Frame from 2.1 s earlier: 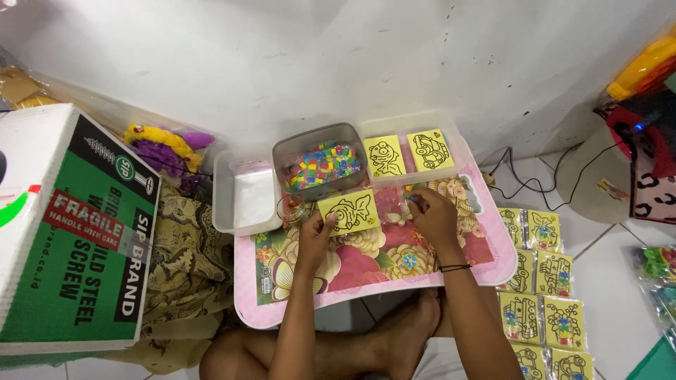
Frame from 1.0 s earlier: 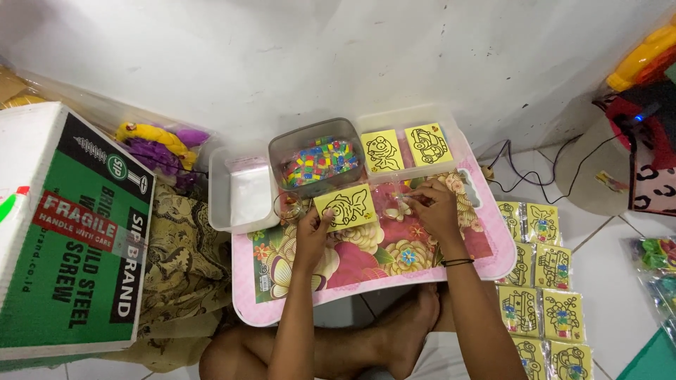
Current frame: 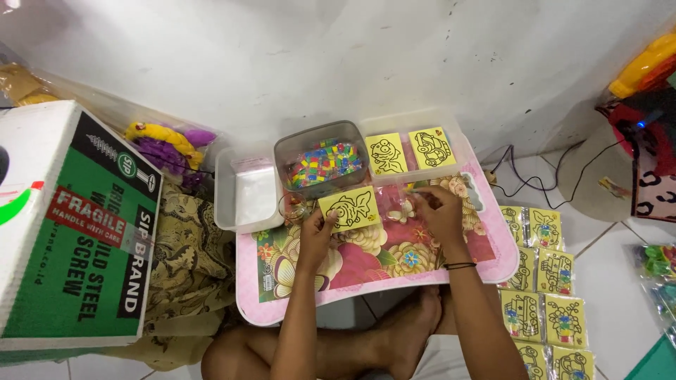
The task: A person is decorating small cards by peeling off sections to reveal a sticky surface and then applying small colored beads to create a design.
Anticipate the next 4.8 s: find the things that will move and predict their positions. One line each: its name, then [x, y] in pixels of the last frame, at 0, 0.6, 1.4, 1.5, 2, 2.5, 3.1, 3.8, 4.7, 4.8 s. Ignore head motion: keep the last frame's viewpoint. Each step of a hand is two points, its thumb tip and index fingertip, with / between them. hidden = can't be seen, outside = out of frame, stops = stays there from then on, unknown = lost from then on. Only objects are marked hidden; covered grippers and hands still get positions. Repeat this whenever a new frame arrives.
yellow fish card in clear plastic sleeve: [351, 209] [352, 211] [359, 222] [360, 224] [364, 228] stops
row of small colored beads: [409, 197] [396, 205] [359, 209] [358, 210] [354, 216] stops
left hand: [336, 210]/[342, 219] [335, 212]/[342, 220] [345, 221]/[345, 232] [347, 226]/[345, 236] [350, 225]/[347, 236] [347, 224]/[349, 229] stops
right hand: [415, 198]/[413, 193] [408, 210]/[407, 200] [373, 216]/[375, 189] [374, 213]/[375, 207] [368, 217]/[371, 214] stops

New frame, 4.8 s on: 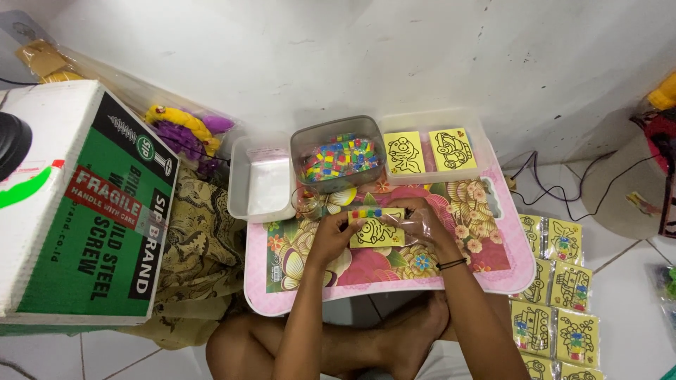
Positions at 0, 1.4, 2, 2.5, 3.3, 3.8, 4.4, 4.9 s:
yellow fish card in clear plastic sleeve: [377, 228] [375, 222] [372, 222] [375, 226] [375, 221] [372, 219] [370, 219] [358, 232]
left hand: [362, 224]/[364, 227] [357, 217]/[362, 218] [356, 217]/[360, 217] [360, 220]/[361, 224] [358, 217]/[363, 219] [356, 215]/[360, 218] [354, 217]/[355, 218] [342, 225]/[344, 220]
right hand: [384, 218]/[385, 215] [388, 215]/[395, 220] [386, 214]/[397, 219] [385, 220]/[389, 216] [392, 201]/[397, 206] [430, 181]/[426, 189] [420, 167]/[424, 167] [298, 221]/[293, 210]

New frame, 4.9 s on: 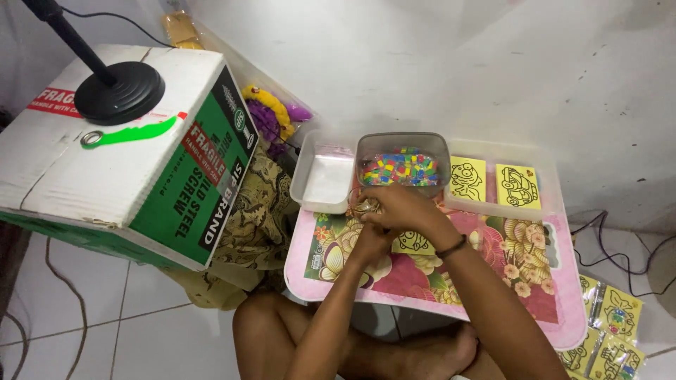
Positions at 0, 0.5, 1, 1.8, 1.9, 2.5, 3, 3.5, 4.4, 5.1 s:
yellow fish card in clear plastic sleeve: [413, 243] [412, 239] [414, 240] [423, 236] [421, 235] [431, 234] stops
thin wooden stick: hidden hidden hidden [383, 195] [404, 195] [499, 221] [502, 227] hidden hidden hidden
left hand: [400, 231]/[401, 228] [403, 233]/[397, 234] [399, 234]/[402, 229] [405, 229]/[405, 233] [406, 229]/[405, 231] [417, 226]/[418, 228] stops
right hand: [367, 215]/[362, 205] [361, 224]/[355, 212] [366, 217]/[362, 213] [391, 191]/[388, 188] [410, 193]/[409, 187] [505, 220]/[509, 221] [496, 227]/[503, 229] [492, 235]/[497, 236] [501, 236]/[503, 237] [499, 237]/[503, 239]

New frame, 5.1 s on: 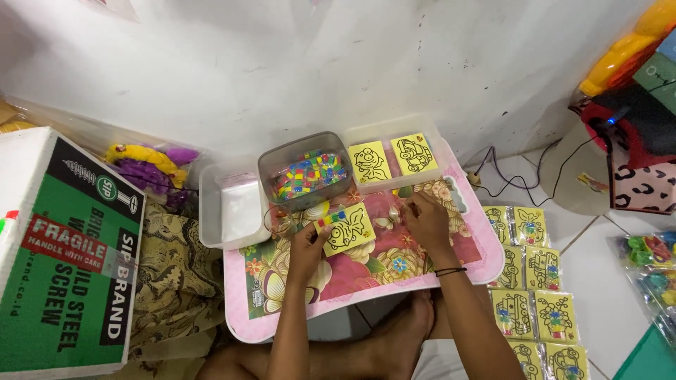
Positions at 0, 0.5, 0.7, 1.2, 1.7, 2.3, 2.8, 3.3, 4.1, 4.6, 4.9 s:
right hand: [405, 209]/[407, 210] [406, 207]/[408, 209] [406, 210]/[410, 209] [406, 206]/[410, 208] [403, 209]/[405, 208] [404, 207]/[409, 198] [406, 204]/[402, 197] [408, 203]/[407, 199] stops

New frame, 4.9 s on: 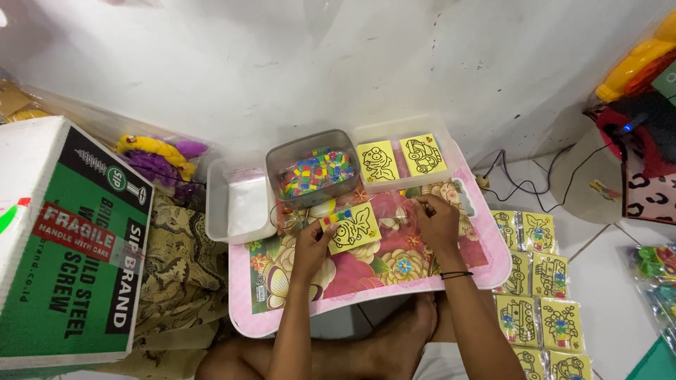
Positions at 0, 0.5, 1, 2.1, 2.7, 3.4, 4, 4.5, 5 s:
left hand: [334, 225]/[338, 225] [334, 226]/[338, 225] [333, 226]/[338, 225] [334, 225]/[338, 223] [335, 226]/[338, 225] [331, 225]/[334, 222] [329, 224]/[336, 221] [336, 230]/[328, 210] [335, 231]/[324, 210]
right hand: [416, 202]/[415, 200] [416, 201]/[416, 202] [412, 202]/[415, 202] [416, 202]/[414, 200] [416, 196]/[416, 200] [401, 216]/[399, 210] [396, 211]/[394, 208] [364, 233]/[365, 226] [364, 229]/[362, 228]

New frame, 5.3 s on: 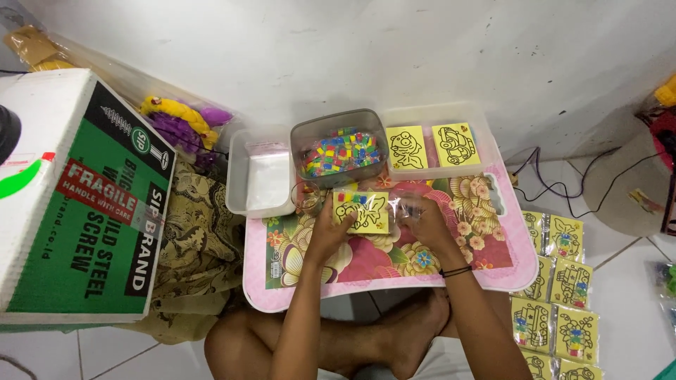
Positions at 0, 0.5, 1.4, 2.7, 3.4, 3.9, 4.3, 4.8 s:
yellow fish card in clear plastic sleeve: [361, 212] [362, 210] [362, 210] [364, 215] [366, 216] [361, 211] [361, 208] [375, 207]
row of small colored beads: [353, 198] [353, 197] [352, 197] [356, 202] [355, 205] [352, 201] [351, 199] [367, 213]
left hand: [357, 216]/[345, 193] [360, 213]/[344, 190] [358, 212]/[339, 190] [358, 217]/[348, 193] [358, 217]/[349, 194] [357, 214]/[340, 191] [355, 214]/[347, 194] [386, 217]/[370, 206]
right hand: [395, 219]/[395, 214] [388, 214]/[391, 209] [399, 224]/[389, 198] [407, 209]/[391, 183] [403, 213]/[381, 189] [410, 202]/[404, 206] [434, 190]/[418, 197] [402, 210]/[401, 212]

